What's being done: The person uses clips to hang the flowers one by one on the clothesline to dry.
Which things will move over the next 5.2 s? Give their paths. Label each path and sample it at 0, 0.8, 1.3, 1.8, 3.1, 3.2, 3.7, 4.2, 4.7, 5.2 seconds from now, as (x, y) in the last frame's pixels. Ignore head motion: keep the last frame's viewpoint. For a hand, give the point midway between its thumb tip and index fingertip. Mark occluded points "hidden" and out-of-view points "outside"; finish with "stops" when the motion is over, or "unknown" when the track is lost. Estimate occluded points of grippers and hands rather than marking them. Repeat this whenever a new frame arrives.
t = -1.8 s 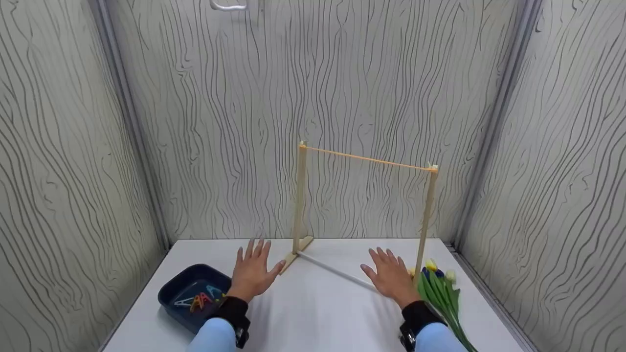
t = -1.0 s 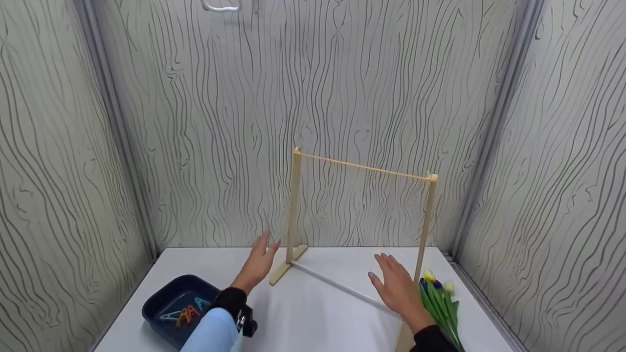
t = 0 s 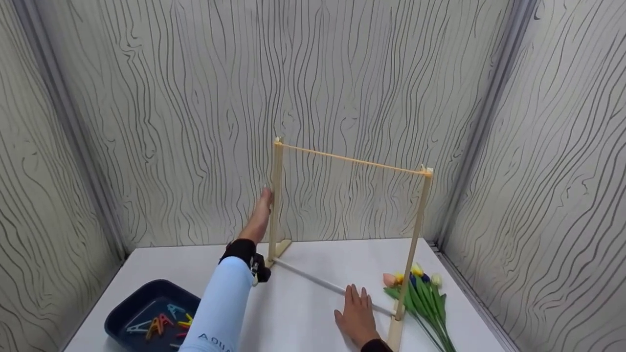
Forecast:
wooden clothesline rack: (344, 223) (331, 226) (322, 226) (315, 229) (308, 233) stops
left hand: (276, 197) (257, 211) (245, 222) (240, 233) (232, 248) (231, 249) (229, 251) (230, 251) (181, 278) unknown
right hand: (349, 307) (343, 312) (340, 311) (336, 312) (329, 316) (328, 316) (327, 317) (328, 316) (350, 312) (357, 326)

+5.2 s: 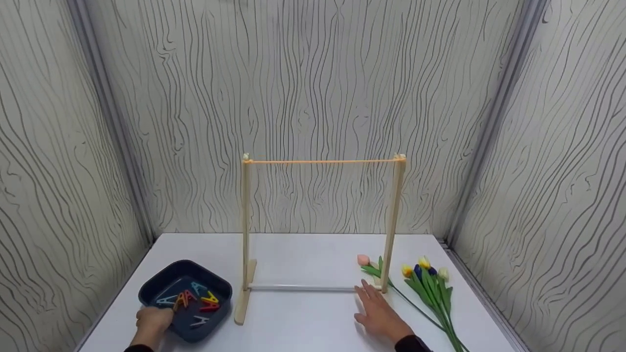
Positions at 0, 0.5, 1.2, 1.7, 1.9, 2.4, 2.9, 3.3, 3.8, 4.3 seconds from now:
right hand: (364, 311) (358, 331) unknown

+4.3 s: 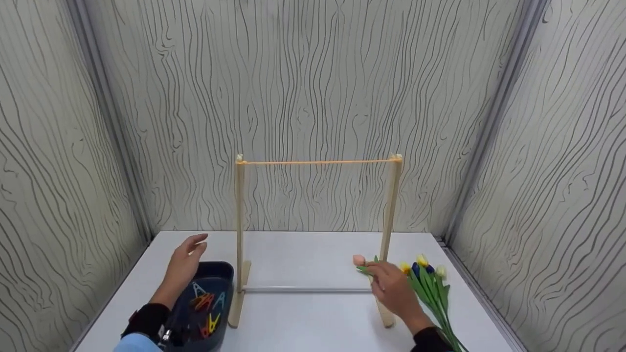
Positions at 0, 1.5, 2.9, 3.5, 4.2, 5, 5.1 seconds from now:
pink tulip: (381, 281) (381, 281) (388, 288) (392, 285) (397, 265) (401, 260) (403, 261)
red clip: (203, 332) hidden hidden hidden (208, 265) (252, 235) (253, 235)
right hand: (377, 282) (418, 319) (419, 323) (407, 310) (406, 274) (415, 264) (418, 261)

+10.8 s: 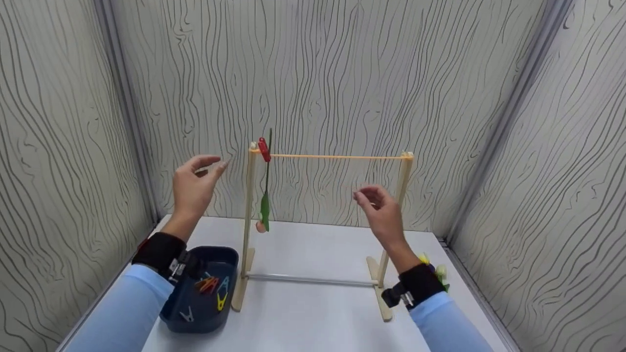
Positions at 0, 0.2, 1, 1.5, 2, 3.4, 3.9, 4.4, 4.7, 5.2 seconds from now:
gray clip: (187, 315) (187, 315) (187, 315) hidden hidden (236, 250) (265, 248) (269, 250) (269, 240) (280, 211)
yellow tulip: hidden hidden (437, 293) (437, 293) (437, 293) (436, 295) (432, 295) (435, 272) (444, 250) (395, 248)

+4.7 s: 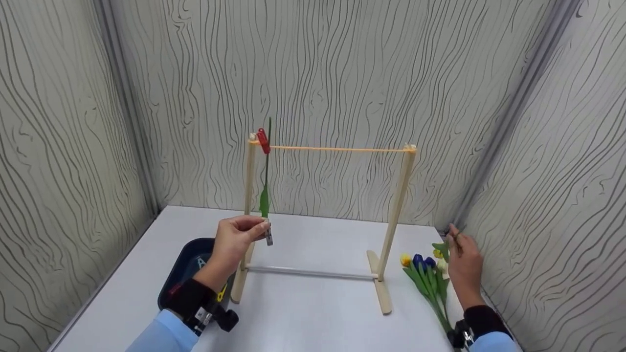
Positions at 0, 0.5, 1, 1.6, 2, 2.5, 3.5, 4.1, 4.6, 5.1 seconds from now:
gray clip: (268, 234) (279, 204) (288, 152) (288, 139) (285, 142) (286, 145) (286, 147) stops
yellow tulip: (446, 244) (396, 242) (331, 218) (296, 196) (287, 190) (285, 179) stops
left hand: (276, 232) (284, 204) (291, 151) (293, 138) (291, 140) (291, 143) (290, 145) (289, 151) (286, 173) (280, 190)
right hand: (456, 243) (407, 232) (337, 208) (303, 184) (294, 180) (292, 174) (293, 167) (293, 167) (295, 172) (311, 184)

